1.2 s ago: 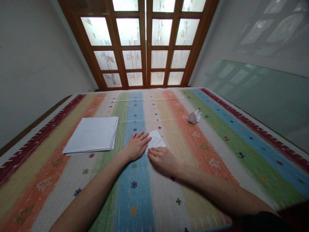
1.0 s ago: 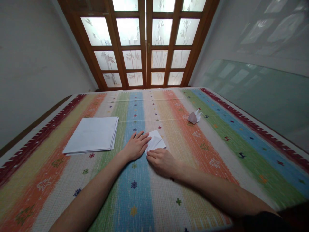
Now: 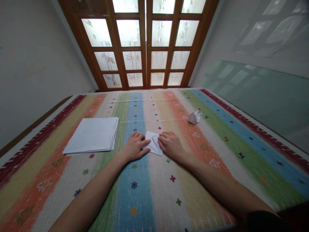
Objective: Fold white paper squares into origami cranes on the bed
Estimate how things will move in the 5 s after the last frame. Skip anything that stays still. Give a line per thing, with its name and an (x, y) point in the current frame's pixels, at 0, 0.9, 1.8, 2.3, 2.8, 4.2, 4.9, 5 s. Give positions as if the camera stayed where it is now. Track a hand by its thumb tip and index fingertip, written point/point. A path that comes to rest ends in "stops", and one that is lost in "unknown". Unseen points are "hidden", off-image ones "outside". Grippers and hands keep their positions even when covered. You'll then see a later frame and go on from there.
left hand: (150, 150)/(151, 143) (151, 150)/(154, 143) (151, 150)/(154, 142) (151, 150)/(153, 142) (150, 149)/(151, 135) (151, 152)/(148, 149) stops
right hand: (158, 141)/(158, 142) (156, 146)/(152, 137) (159, 157)/(162, 157) (157, 148)/(154, 135) (159, 146)/(155, 135) (164, 145)/(158, 143) (163, 141)/(159, 139) (162, 140)/(159, 139)

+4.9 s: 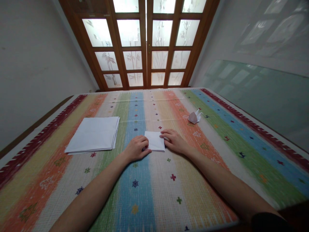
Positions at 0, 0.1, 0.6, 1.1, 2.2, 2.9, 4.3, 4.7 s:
left hand: (151, 151)/(146, 150) (152, 151)/(147, 150) (149, 143)/(146, 146) (149, 143)/(146, 147) (149, 155)/(148, 129) (150, 141)/(146, 127) (147, 139)/(146, 129) (150, 141)/(144, 129)
right hand: (164, 140)/(159, 138) (163, 139)/(159, 138) (163, 137)/(163, 140) (155, 145)/(155, 145) (153, 146)/(146, 139) (161, 144)/(151, 142) (157, 146)/(153, 144) (157, 133)/(151, 134)

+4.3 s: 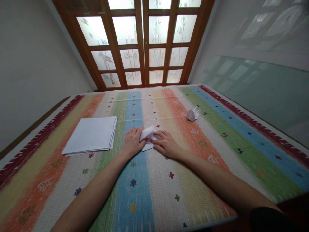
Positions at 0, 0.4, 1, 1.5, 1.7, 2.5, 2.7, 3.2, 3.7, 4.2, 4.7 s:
partly folded white origami paper: (149, 137) (150, 138) (151, 135) (151, 135) (151, 134) (150, 132) (150, 133) (150, 134) (151, 132) (151, 133) (150, 153)
left hand: (145, 138)/(143, 128) (148, 140)/(142, 128) (146, 140)/(148, 138) (147, 143)/(146, 145) (147, 141)/(145, 144) (146, 140)/(145, 141) (146, 140)/(146, 142) (147, 141)/(150, 138) (148, 142)/(151, 138) (149, 143)/(152, 137) (143, 132)/(144, 134)
right hand: (155, 145)/(151, 143) (155, 131)/(149, 133) (158, 137)/(156, 137) (155, 138)/(155, 134) (154, 133)/(155, 131) (155, 132)/(146, 123) (155, 129)/(150, 130) (148, 129)/(139, 126) (153, 130)/(152, 122) (157, 127)/(153, 126) (151, 135)/(150, 136)

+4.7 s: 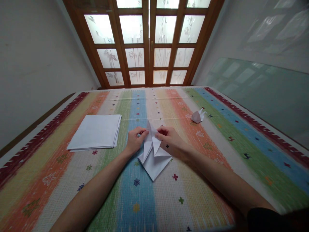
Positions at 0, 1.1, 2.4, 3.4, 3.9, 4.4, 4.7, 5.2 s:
partly folded white origami paper: (154, 153) (153, 156) (154, 159) stops

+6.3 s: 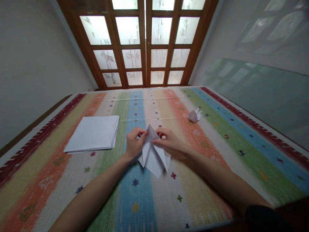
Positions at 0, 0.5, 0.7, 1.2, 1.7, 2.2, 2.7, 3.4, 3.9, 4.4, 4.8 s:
partly folded white origami paper: (154, 153) (155, 154) (155, 154) (156, 152) (155, 152) (155, 156) (154, 133) (157, 138) (156, 134) (157, 135) (158, 137)
left hand: (148, 132)/(147, 136) (153, 154)/(157, 144) (152, 149)/(157, 144) (151, 149)/(156, 141) (152, 150)/(152, 136) (152, 149)/(150, 133) (146, 135)/(142, 125) (155, 148)/(152, 146) (147, 140)/(149, 133) (155, 149)/(150, 130) (155, 153)/(151, 129)
right hand: (152, 140)/(152, 138) (158, 147)/(155, 148) (158, 154)/(154, 152) (156, 188)/(150, 172) (158, 144)/(157, 136) (157, 148)/(154, 141) (161, 130)/(163, 131) (158, 135)/(155, 135) (162, 130)/(160, 135) (163, 141)/(160, 143) (155, 145)/(150, 145)

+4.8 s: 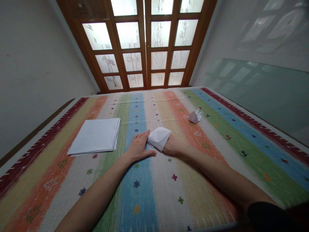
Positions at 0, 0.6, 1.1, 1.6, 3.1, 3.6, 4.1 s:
partly folded white origami paper: (158, 139) (156, 141) (150, 139) (149, 139) (154, 139) (153, 138) (156, 144)
left hand: (156, 154)/(151, 131) (159, 158)/(153, 130) (157, 152)/(148, 126) (156, 150)/(155, 146) (151, 142)/(150, 126) (148, 139)/(149, 130) (148, 136)/(153, 137)
right hand: (156, 147)/(151, 147) (152, 146)/(149, 146) (153, 147)/(147, 141) (153, 148)/(150, 143) (159, 147)/(154, 147) (160, 148)/(154, 147) (167, 140)/(159, 139)

